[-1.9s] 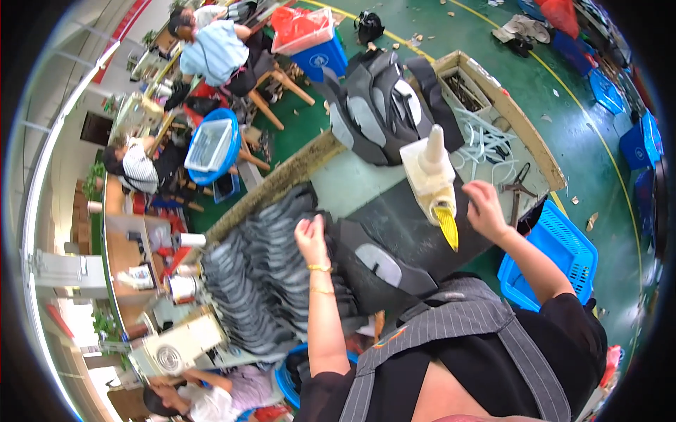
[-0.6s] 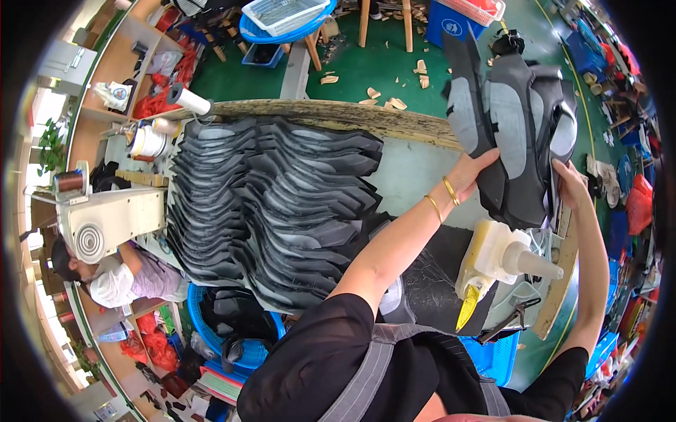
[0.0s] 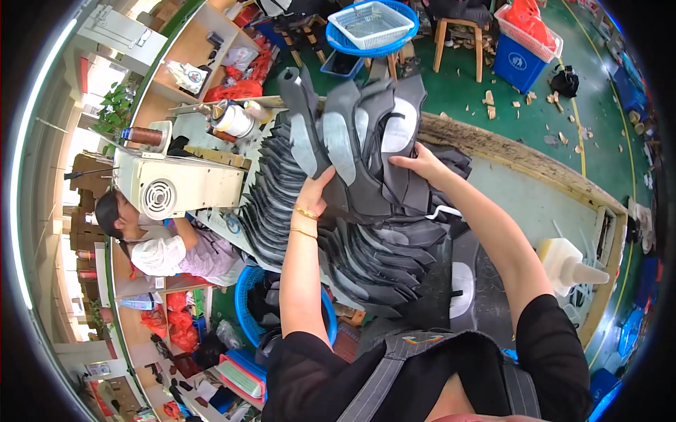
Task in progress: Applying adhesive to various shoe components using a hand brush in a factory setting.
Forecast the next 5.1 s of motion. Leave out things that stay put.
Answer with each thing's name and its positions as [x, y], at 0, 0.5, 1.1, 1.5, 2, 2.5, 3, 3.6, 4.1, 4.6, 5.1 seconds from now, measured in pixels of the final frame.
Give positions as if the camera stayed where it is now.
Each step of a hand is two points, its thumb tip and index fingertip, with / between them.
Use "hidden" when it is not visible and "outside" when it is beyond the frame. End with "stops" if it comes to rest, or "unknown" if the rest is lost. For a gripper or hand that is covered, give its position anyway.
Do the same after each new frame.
stack of black and grey shoe pieces: [359, 142] [354, 156] stops
white plastic strap: [444, 211] [452, 211] [646, 243] hidden hidden hidden hidden hidden hidden hidden hidden
black shoe piece with grey patch: [399, 127] [397, 138] [404, 128] [393, 135] [382, 132] [400, 128] [508, 202] [460, 297] [479, 285] [455, 264] [471, 271]
left hand: [330, 169]/[332, 160] [318, 176]/[298, 177] [418, 143]/[387, 129] [404, 140]/[393, 140] [376, 130]/[378, 134] [395, 137]/[390, 140] [473, 214]/[476, 203] [436, 287]/[455, 281] [482, 304]/[475, 282] [469, 247]/[458, 225] [481, 252]/[471, 243]
right hand: [394, 160]/[403, 143] [420, 171]/[428, 169] [637, 256]/[641, 243] [584, 288]/[595, 279] [391, 158]/[394, 161] [403, 150]/[406, 149] [494, 239]/[503, 225] [463, 320]/[467, 311] [513, 342]/[521, 334] [527, 313]/[531, 306] [545, 316]/[540, 314]

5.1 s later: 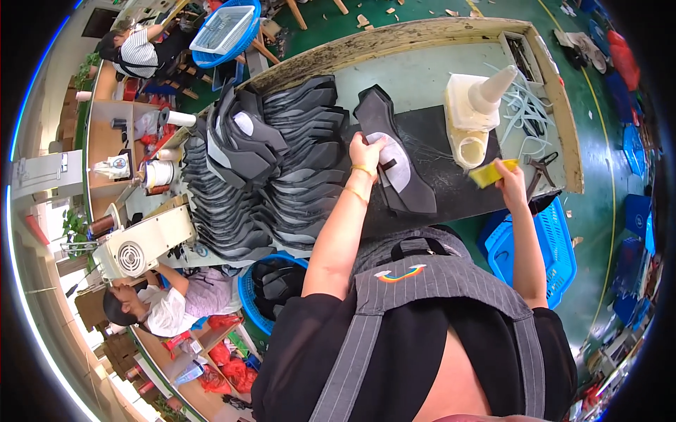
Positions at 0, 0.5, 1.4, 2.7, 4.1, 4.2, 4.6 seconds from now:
yellow glue brush: [492, 172] [437, 124] [417, 162] [392, 136] [416, 116] [419, 112] [413, 130]
black shoe piece with grey patch: [390, 160] [380, 164] [383, 166] [397, 163] [415, 48] stops
left hand: [387, 140]/[374, 138] [371, 136]/[354, 130] [378, 153]/[365, 144] [363, 134]/[375, 138] [385, 150]/[370, 139] [384, 151]/[370, 141] [381, 152]/[373, 144]
right hand: [502, 161]/[497, 162] [442, 115]/[437, 115] [408, 159]/[413, 160] [387, 141]/[392, 139] [409, 110]/[414, 112] [409, 106]/[413, 109] [405, 119]/[409, 124]

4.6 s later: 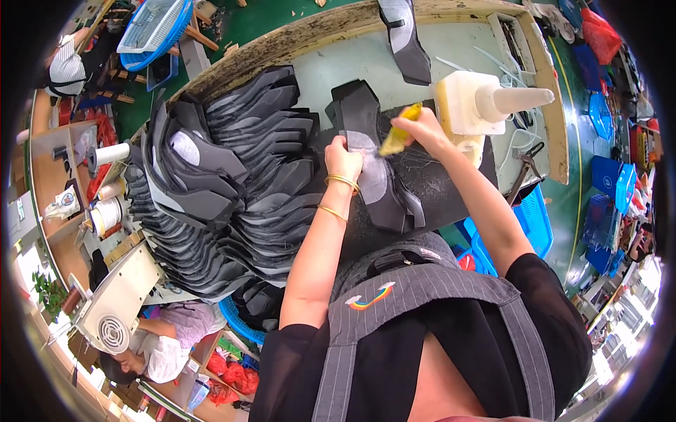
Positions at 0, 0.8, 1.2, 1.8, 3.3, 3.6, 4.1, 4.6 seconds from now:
yellow glue brush: [399, 131] [392, 156] [423, 176] [475, 183] [387, 116] [369, 107] [391, 142] [426, 193]
black shoe piece with grey patch: [368, 166] [363, 168] [363, 176] [371, 24] [399, 27] stops
left hand: [358, 154]/[347, 145] [336, 140]/[344, 141] [349, 175]/[347, 150] [369, 2]/[367, 8] [356, 168]/[352, 157] [356, 168]/[351, 158] [356, 165]/[350, 152] [339, 151]/[349, 148]
right hand: [392, 120]/[395, 124] [389, 152]/[393, 152] [411, 178]/[415, 176] [483, 180]/[482, 179] [388, 114]/[389, 114] [363, 104]/[372, 104] [389, 151]/[394, 150] [416, 190]/[418, 188]

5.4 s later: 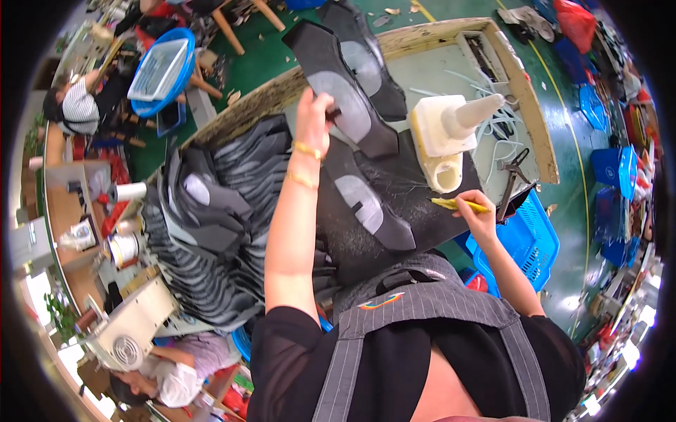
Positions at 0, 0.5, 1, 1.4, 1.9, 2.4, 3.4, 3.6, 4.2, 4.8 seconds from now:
yellow glue brush: [458, 205] [457, 173] [449, 179] [357, 154] [365, 160] [401, 212] [455, 206] [460, 216] [375, 192] [194, 222]
stack of black and grey shoe pieces: [203, 203] [203, 203] [203, 203] [203, 203] [203, 203] [203, 203] [203, 203] [203, 203] [203, 203] [187, 210]
black shoe piece with grey patch: [361, 204] [361, 197] [347, 228] [351, 211] [342, 201] [341, 195] [328, 94] [330, 81] [352, 66] [352, 66]
black shoe piece with grey patch: [341, 103] [349, 79] [349, 79] [349, 79] [349, 79] [349, 79] [349, 79] hidden hidden hidden
left hand: [328, 100]/[326, 94] [339, 182]/[343, 193] [337, 211]/[338, 209] [339, 203]/[342, 211] [334, 194]/[332, 187] [329, 184]/[324, 178] [314, 88]/[315, 83] [332, 81]/[328, 79] [181, 202]/[177, 205] [156, 242]/[160, 233]
right hand: [457, 201]/[457, 199] [452, 170]/[453, 170] [445, 169]/[442, 172] [347, 149]/[353, 149] [359, 162]/[361, 163] [393, 212]/[398, 208] [452, 206]/[455, 206] [460, 214]/[462, 215] [360, 194]/[352, 177] [176, 251]/[184, 223]

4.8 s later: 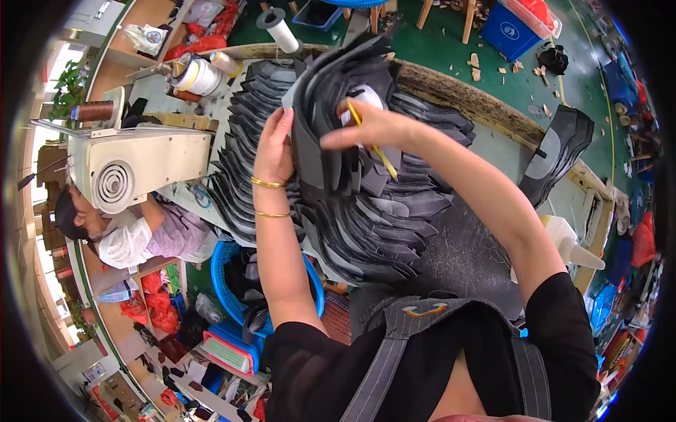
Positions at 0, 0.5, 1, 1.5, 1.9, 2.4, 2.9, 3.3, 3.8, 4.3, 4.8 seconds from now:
yellow glue brush: [372, 142] [480, 172] [478, 297] [540, 296] [540, 274] [542, 287] [517, 208] [509, 190] [493, 264] [507, 247] [491, 278]
black shoe piece with grey patch: [301, 116] [396, 80] [456, 250] [464, 257] [446, 226] [458, 243] [448, 227] [451, 235] [454, 227] [450, 224] [461, 227]
left hand: [296, 113]/[297, 107] [323, 155]/[345, 118] [467, 289]/[455, 267] [491, 261]/[485, 246] [476, 226]/[469, 211] [481, 236]/[477, 231] [463, 211]/[457, 210] [464, 214]/[457, 210] [468, 208]/[464, 201] [462, 193]/[466, 199] [465, 221]/[471, 213]
right hand: [331, 148]/[345, 128] [451, 171]/[448, 113] [471, 302]/[481, 285] [540, 294]/[541, 292] [538, 270]/[536, 270] [543, 283]/[542, 282] [520, 206]/[514, 207] [509, 180]/[507, 186] [490, 256]/[491, 255] [505, 243]/[500, 245] [493, 273]/[492, 272]

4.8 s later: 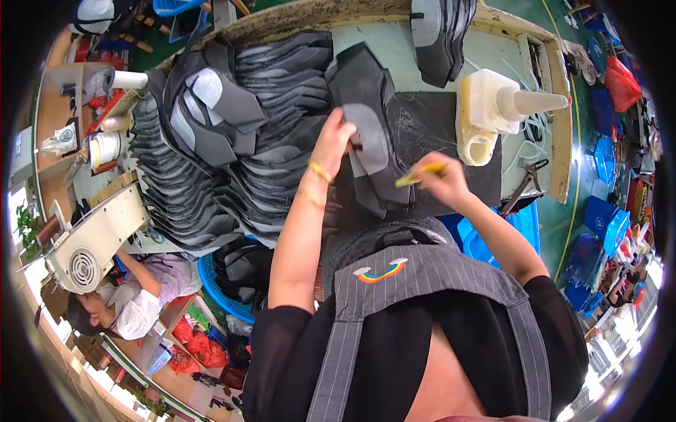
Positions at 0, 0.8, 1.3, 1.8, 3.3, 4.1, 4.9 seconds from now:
yellow glue brush: [419, 174] [503, 167] [416, 99] [409, 87] [413, 180] [496, 182] [424, 102]
black shoe piece with grey patch: [367, 137] [416, 24] [416, 24] [416, 24] [416, 24] [416, 24] hidden
black shoe piece with grey patch: hidden [370, 140] [371, 147] [370, 145] [365, 143] [401, 64] [397, 22]
black shoe piece with grey patch: hidden hidden hidden hidden hidden [380, 145] [366, 146]
left hand: [351, 130]/[356, 118] [375, 56]/[358, 53] [372, 132]/[357, 121] [369, 132]/[360, 120] [347, 106]/[361, 112] [386, 51]/[390, 41] [358, 130]/[341, 123]
right hand: [417, 168]/[417, 167] [498, 162]/[498, 162] [418, 96]/[417, 100] [407, 84]/[408, 94] [406, 172]/[409, 173] [496, 175]/[492, 175] [428, 96]/[423, 100]

